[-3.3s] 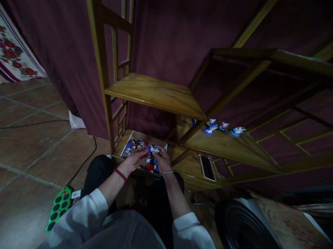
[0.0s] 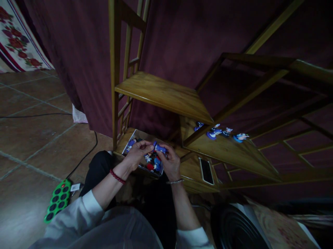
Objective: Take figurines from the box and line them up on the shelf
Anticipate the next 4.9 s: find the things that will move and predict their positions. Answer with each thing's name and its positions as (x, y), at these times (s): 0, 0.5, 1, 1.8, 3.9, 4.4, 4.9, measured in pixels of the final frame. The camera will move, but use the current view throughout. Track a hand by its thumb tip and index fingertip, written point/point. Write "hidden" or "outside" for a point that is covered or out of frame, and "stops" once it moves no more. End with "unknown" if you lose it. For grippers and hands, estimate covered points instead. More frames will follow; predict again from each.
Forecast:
purple and white figurine on a round blue-violet base: (159, 149) (159, 149) (159, 149) (159, 150) (146, 160) stops
left hand: (155, 147)/(154, 146) (155, 148)/(153, 146) (155, 148)/(152, 147) (155, 150)/(153, 147) (145, 157)/(143, 158) (144, 159)/(144, 160) (140, 160)/(142, 159)
right hand: (158, 151)/(159, 146) (157, 151)/(159, 146) (157, 151)/(158, 146) (157, 151)/(158, 147) (147, 162)/(144, 158) stops

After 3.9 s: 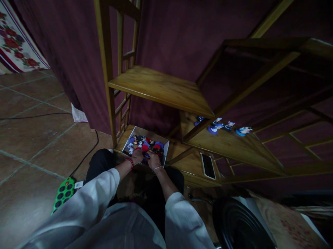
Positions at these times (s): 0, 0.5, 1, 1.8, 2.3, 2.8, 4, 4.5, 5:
purple and white figurine on a round blue-violet base: (147, 156) (145, 158) (145, 157) (144, 157) (145, 157) (147, 152) (165, 154) (177, 160) (199, 168)
left hand: (145, 153)/(143, 155) (145, 156)/(145, 157) (140, 157)/(142, 156) (140, 157)/(142, 157) (140, 158)/(142, 157) (143, 154)/(145, 152) (160, 155)/(163, 154) (172, 160)/(174, 160) (191, 166)/(195, 167)
right hand: (147, 158)/(144, 154) (147, 158)/(143, 154) (148, 158)/(143, 153) (146, 158)/(143, 155) (148, 158)/(143, 154) (148, 156)/(145, 151) (165, 158)/(164, 153) (177, 165)/(176, 159) (196, 176)/(197, 164)

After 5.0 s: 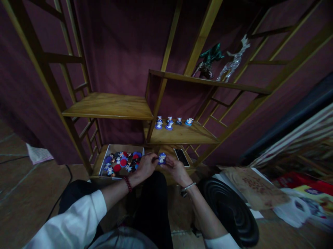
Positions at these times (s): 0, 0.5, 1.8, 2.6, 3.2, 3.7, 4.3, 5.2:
purple and white figurine on a round blue-violet base: (162, 159) (175, 150) (186, 132) (185, 126) (183, 124) stops
left hand: (156, 160)/(159, 160) (169, 155)/(172, 153) (181, 141)/(185, 139) (183, 140)/(184, 132) (184, 139)/(183, 131) stops
right hand: (161, 166)/(160, 156) (173, 159)/(173, 150) (183, 138)/(184, 134) (182, 131)/(183, 128) (180, 130)/(181, 126) stops

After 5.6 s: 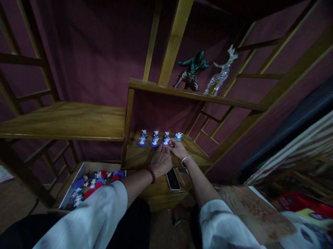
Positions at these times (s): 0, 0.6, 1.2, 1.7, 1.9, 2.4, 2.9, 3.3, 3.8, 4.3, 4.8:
left hand: (171, 159)/(168, 150) (171, 158)/(168, 149) (168, 160)/(169, 156) (157, 162)/(160, 160) (152, 160)/(154, 160) (145, 158)/(145, 152) (145, 158)/(146, 151) (149, 159)/(151, 152) (155, 160)/(157, 149) (157, 158)/(158, 150) (154, 161)/(160, 156)
right hand: (165, 147)/(166, 142) (165, 147)/(167, 142) (173, 143)/(175, 140) (161, 149)/(160, 145) (158, 148)/(158, 145) (157, 148)/(158, 142) (156, 148)/(157, 141) (156, 148)/(157, 141) (158, 149)/(156, 141) (158, 149)/(156, 142) (160, 149)/(159, 144)

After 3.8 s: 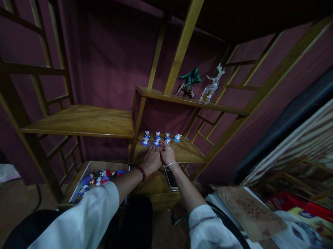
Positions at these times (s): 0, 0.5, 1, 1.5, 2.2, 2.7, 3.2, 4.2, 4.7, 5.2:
left hand: (158, 157)/(160, 148) (159, 156)/(161, 149) (158, 158)/(162, 154) (149, 168)/(158, 162) (123, 190)/(129, 186) (108, 200)/(113, 191) (103, 202)/(108, 191) (98, 190)/(100, 185) (99, 188)/(99, 180) (98, 188)/(98, 181)
right hand: (160, 148)/(158, 141) (160, 148)/(158, 142) (162, 148)/(161, 143) (158, 158)/(156, 154) (130, 183)/(126, 179) (112, 190)/(108, 187) (107, 191)/(102, 189) (104, 189)/(101, 183) (106, 189)/(102, 183) (106, 189)/(104, 182)

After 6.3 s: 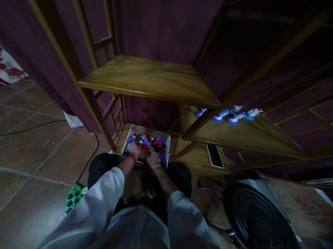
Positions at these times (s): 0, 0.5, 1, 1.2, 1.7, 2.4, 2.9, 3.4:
small white-headed purple figurine: hidden hidden (145, 145) (146, 145) (148, 147) (150, 150) stops

